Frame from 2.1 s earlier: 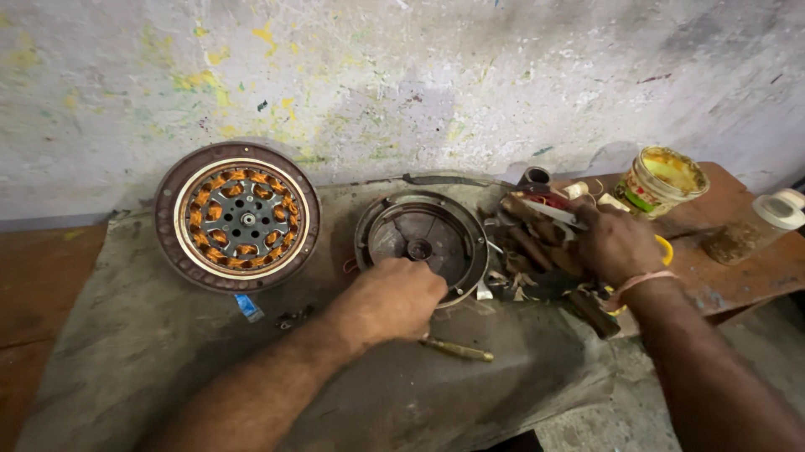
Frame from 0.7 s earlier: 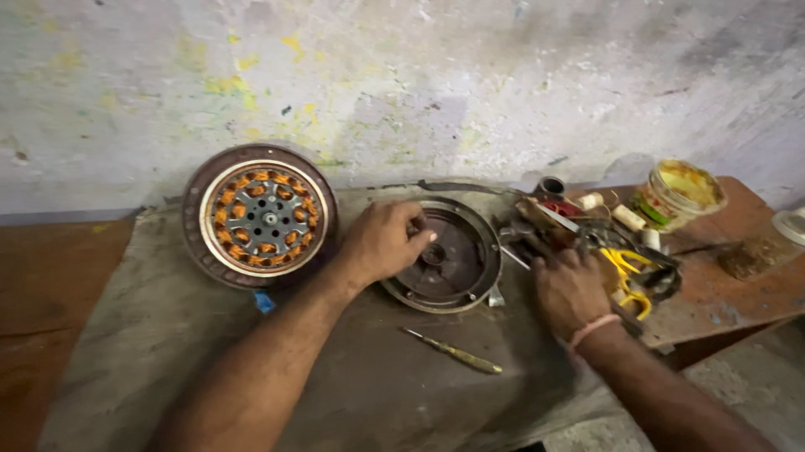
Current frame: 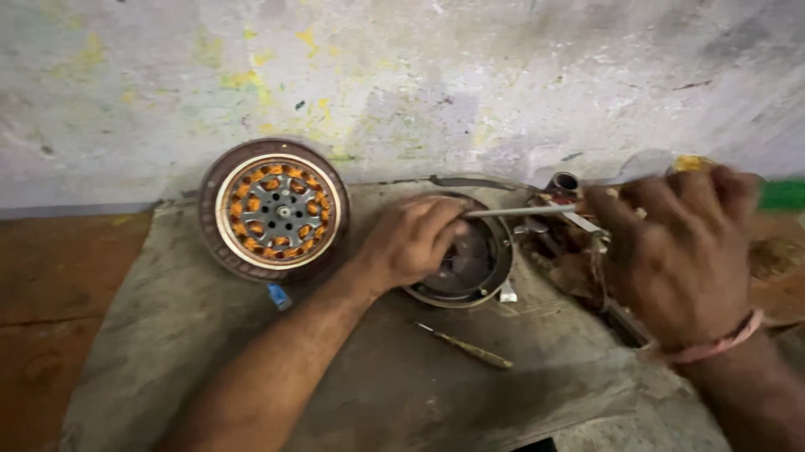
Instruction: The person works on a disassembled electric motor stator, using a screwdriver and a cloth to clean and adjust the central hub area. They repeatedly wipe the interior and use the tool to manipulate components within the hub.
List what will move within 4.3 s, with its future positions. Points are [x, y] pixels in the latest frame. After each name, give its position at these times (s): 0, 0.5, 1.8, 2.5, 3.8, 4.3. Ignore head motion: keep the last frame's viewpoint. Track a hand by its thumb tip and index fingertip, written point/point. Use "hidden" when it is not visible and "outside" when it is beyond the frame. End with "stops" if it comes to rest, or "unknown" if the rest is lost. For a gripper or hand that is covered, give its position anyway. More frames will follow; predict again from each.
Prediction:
green-handled screwdriver: [654, 202] [637, 164] [536, 140] [544, 196] [549, 222] [546, 230]
left hand: [473, 222]/[471, 200] [451, 209]/[442, 213] [409, 214]/[402, 201] stops
right hand: [608, 201]/[594, 174] [490, 199]/[488, 185] [443, 206]/[450, 206] [438, 219]/[448, 217] [437, 229]/[440, 226] [436, 227]/[438, 225]

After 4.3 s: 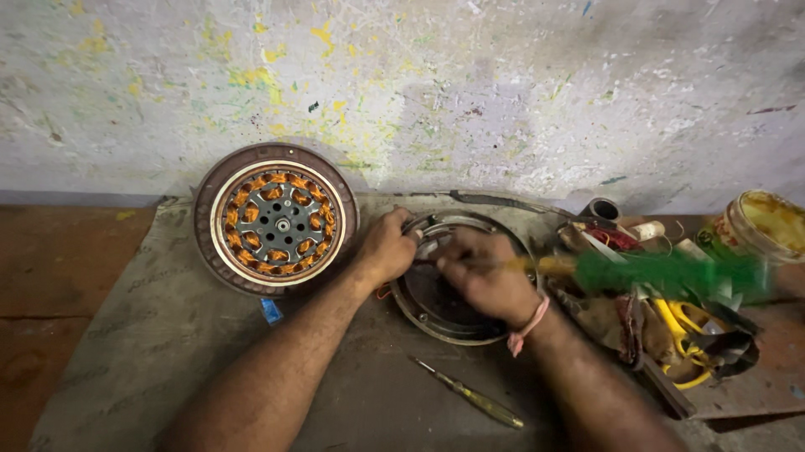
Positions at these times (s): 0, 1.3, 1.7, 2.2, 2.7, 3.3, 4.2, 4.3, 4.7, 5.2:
green-handled screwdriver: [574, 269] [580, 252] [570, 270] [587, 224] [576, 185] [507, 165] [533, 170] [567, 149] [494, 191] [482, 157]
left hand: [417, 234]/[413, 221] [419, 231]/[414, 218] [418, 234]/[413, 225] [419, 233]/[414, 224] [420, 233]/[413, 222] [420, 237]/[415, 229] [423, 235]/[415, 221] [423, 234]/[415, 220] [478, 252]/[476, 217] [460, 247]/[457, 236]
right hand: [448, 254]/[450, 252] [452, 255]/[452, 253] [453, 254]/[457, 252] [463, 255]/[467, 255] [455, 249]/[468, 252] [442, 225]/[442, 228] [440, 220]/[442, 229] [453, 214]/[455, 226] [435, 248]/[433, 228] [484, 250]/[491, 218]

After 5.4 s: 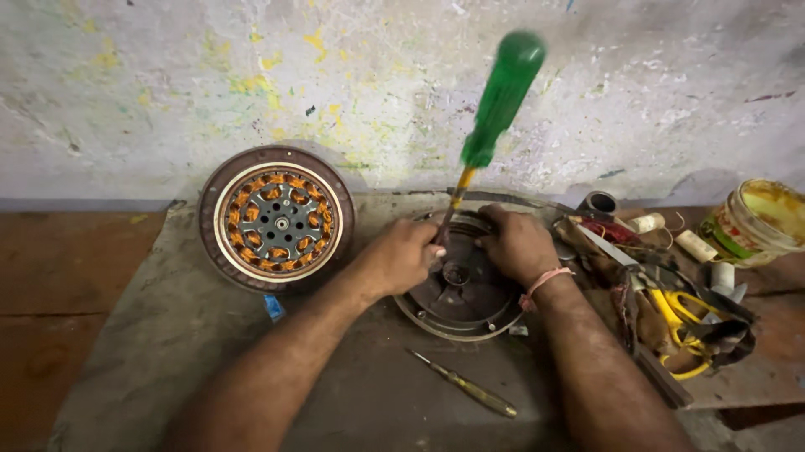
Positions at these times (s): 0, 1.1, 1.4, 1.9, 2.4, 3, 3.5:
green-handled screwdriver: [470, 169] [468, 170] [445, 164] [449, 157] [437, 149] [429, 150] [428, 168]
left hand: [441, 248]/[443, 239] [444, 245]/[439, 236] [439, 236]/[435, 238] [447, 239]/[440, 233] [442, 244]/[438, 243] [436, 248]/[430, 246] [423, 243]/[422, 234]

